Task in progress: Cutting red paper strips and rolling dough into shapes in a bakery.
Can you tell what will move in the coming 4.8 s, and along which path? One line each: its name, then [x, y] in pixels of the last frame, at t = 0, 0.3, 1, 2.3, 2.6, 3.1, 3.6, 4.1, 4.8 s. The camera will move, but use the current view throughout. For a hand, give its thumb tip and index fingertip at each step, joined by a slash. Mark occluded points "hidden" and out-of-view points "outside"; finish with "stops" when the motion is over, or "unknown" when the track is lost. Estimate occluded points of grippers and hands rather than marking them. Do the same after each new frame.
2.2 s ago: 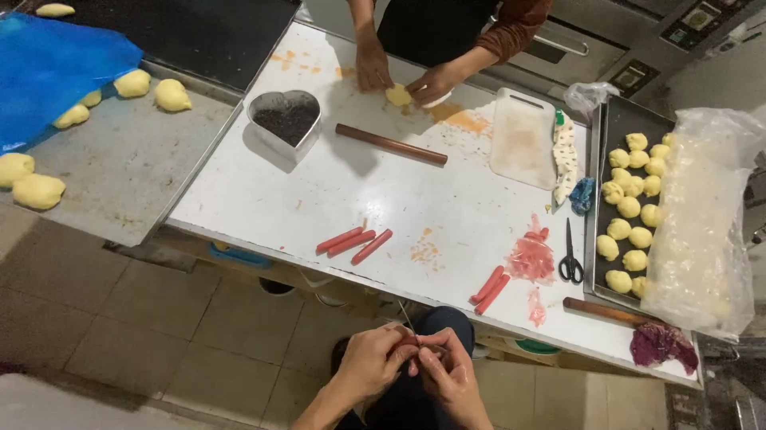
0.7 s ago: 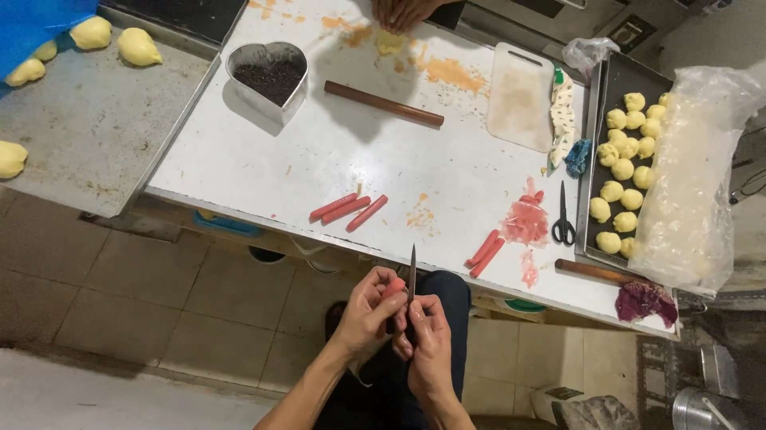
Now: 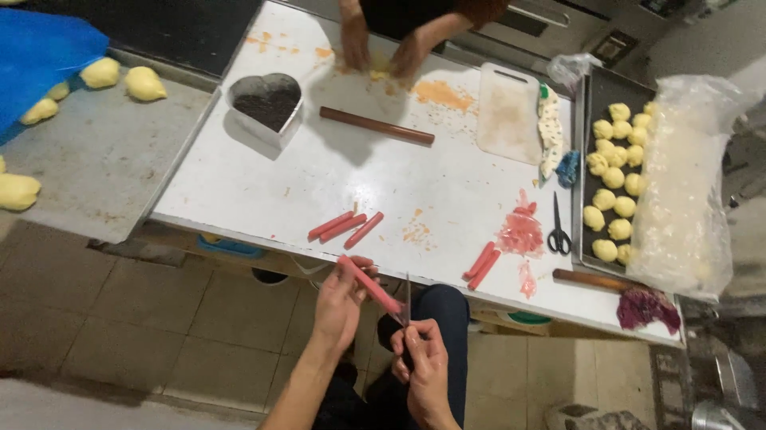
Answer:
black-handled knife: [407, 318] [450, 325] [551, 291] [418, 344] [411, 343] [405, 325] [408, 330] [399, 324] [415, 324]
red sausage: [370, 284] [326, 264] [310, 215] stops
red sausage: [479, 262] [479, 262] [479, 262] [396, 322] [392, 322] [398, 339] [350, 290] [387, 307] [398, 312]
left hand: [347, 264]/[364, 263] [297, 245]/[318, 233] [386, 231]/[387, 213] [396, 329]/[404, 322] [394, 331]/[402, 329] [408, 347]/[405, 334] [350, 283]/[365, 263] [386, 314]/[389, 312] [398, 326]/[404, 297]
right hand: [411, 327]/[407, 334] [452, 328]/[451, 334] [561, 276]/[554, 276] [422, 350]/[409, 320] [414, 351]/[402, 321] [414, 338]/[411, 338] [413, 340]/[409, 341] [408, 337]/[397, 309] [421, 332]/[407, 313]

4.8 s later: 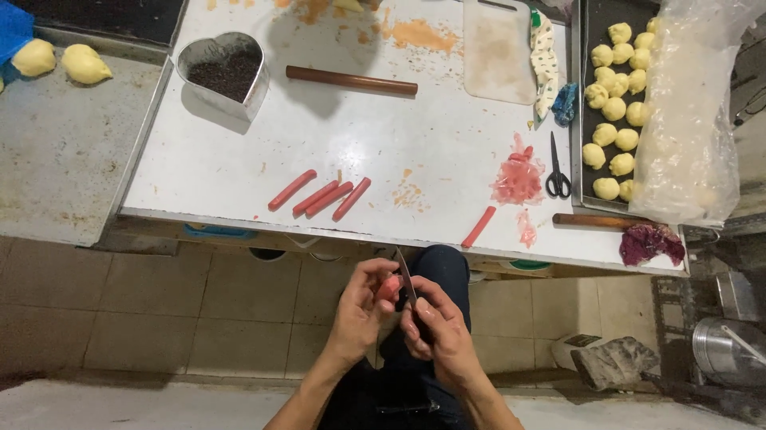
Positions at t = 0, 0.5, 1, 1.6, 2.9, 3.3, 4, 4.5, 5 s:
black-handled knife: [410, 294] [425, 295] [437, 287] [450, 263] [570, 183] [557, 204] [389, 313] [382, 302] [399, 292]
red sausage: [388, 288] [337, 251] [402, 304] [407, 283] [278, 171] stops
red sausage: [479, 227] [479, 227] [479, 227] [479, 227] [486, 216] [469, 220] [367, 294] [377, 309] [378, 297]
left hand: [389, 302]/[396, 269] [301, 240]/[322, 235] [407, 314]/[404, 291] [394, 302]/[398, 285] [494, 230]/[478, 208] [462, 222]/[473, 217] [365, 302]/[378, 295] [385, 311]/[387, 306] [391, 296]/[382, 288]
right hand: [418, 302]/[402, 283] [430, 303]/[421, 282] [411, 294]/[406, 293] [430, 267]/[420, 269] [542, 180]/[554, 181] [540, 201]/[551, 190] [394, 319]/[378, 289] [392, 313]/[388, 309] [399, 293]/[394, 288]

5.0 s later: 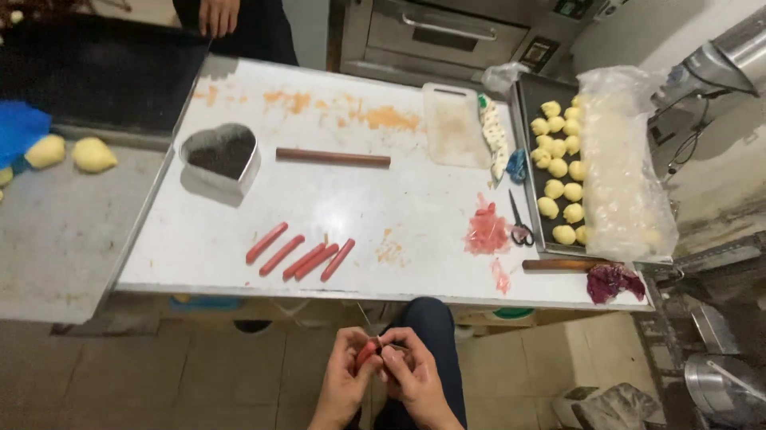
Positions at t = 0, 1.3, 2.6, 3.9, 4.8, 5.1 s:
black-handled knife: [385, 346] [423, 337] [422, 354] [419, 370] [446, 338] [429, 336]
red sausage: [366, 354] [381, 355] [381, 374] [357, 333] [374, 331] [372, 345]
left hand: [379, 353]/[370, 345] [392, 352]/[387, 354] [384, 345]/[392, 349] [349, 309]/[362, 290] [383, 339]/[382, 323] [383, 350]/[375, 337]
right hand: [386, 347]/[381, 344] [400, 344]/[399, 352] [392, 353]/[389, 341] [391, 374]/[394, 375] [414, 340]/[409, 334] [397, 340]/[388, 330]

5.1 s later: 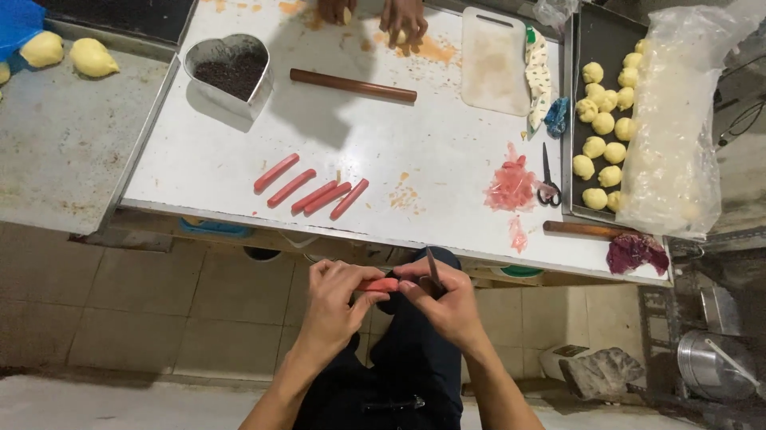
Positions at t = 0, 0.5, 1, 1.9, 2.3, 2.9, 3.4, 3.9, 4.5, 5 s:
black-handled knife: [437, 284] [427, 292] [456, 293] [410, 203] [411, 259] [555, 211] [555, 206] [475, 222] stops
red sausage: [376, 285] [358, 277] [357, 272] [372, 207] [359, 200] stops
bunch of pink plastic casings: [511, 186] [511, 186] [511, 186] [511, 186] [511, 186] [511, 186] [511, 186] [516, 183] [567, 211] [526, 237]
left hand: [387, 292]/[379, 278] [350, 256]/[374, 265] [369, 273]/[364, 257] [318, 276]/[327, 272] [368, 277]/[371, 269] [380, 277]/[378, 255] [357, 294]/[355, 277] [359, 287]/[357, 275] [368, 285]/[369, 272] [360, 296]/[358, 283]
right hand: [402, 283]/[394, 273] [399, 291]/[400, 305] [426, 292]/[431, 307] [389, 191]/[389, 202] [389, 267]/[395, 256] [529, 207]/[530, 206] [546, 216]/[554, 201] [499, 195]/[519, 164] [581, 210]/[574, 205] [512, 238]/[509, 238]

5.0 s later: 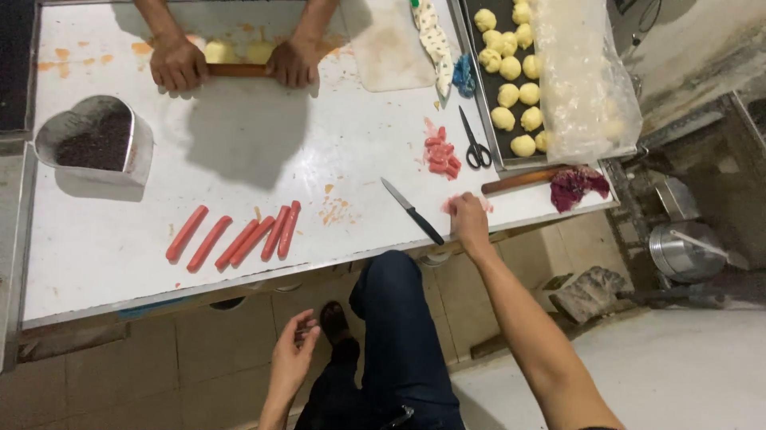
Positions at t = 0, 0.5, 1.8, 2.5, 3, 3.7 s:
red sausage: [209, 242] [209, 242] [237, 223] hidden hidden hidden
red sausage: [237, 244] [237, 244] [251, 227] hidden hidden hidden
bunch of pink plastic casings: [467, 205] [449, 133] [445, 253] [305, 263] hidden hidden
left hand: [315, 327]/[313, 312] [296, 326]/[299, 315] [275, 221]/[220, 210] [239, 262]/[239, 251] outside outside
right hand: [454, 211]/[451, 212] [464, 122]/[466, 122] [447, 247]/[435, 238] [298, 258]/[287, 259] outside outside

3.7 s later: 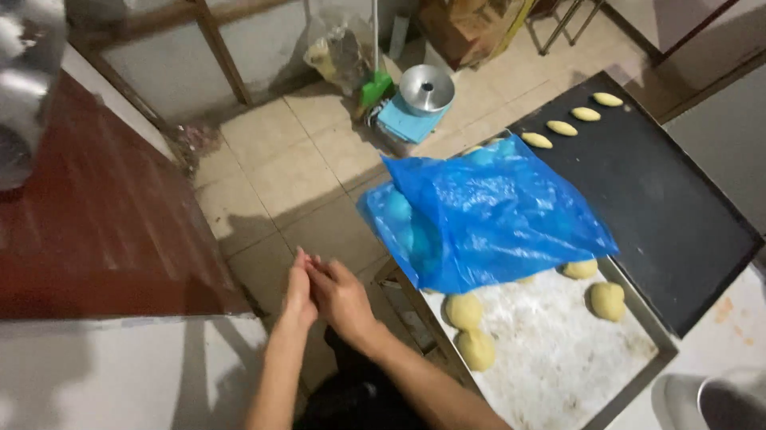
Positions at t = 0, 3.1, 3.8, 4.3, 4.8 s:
yellow dough ball: [463, 311] [463, 311] [454, 310] [492, 319] [537, 330]
right hand: [312, 282]/[306, 271] [331, 363]/[333, 359] outside outside outside

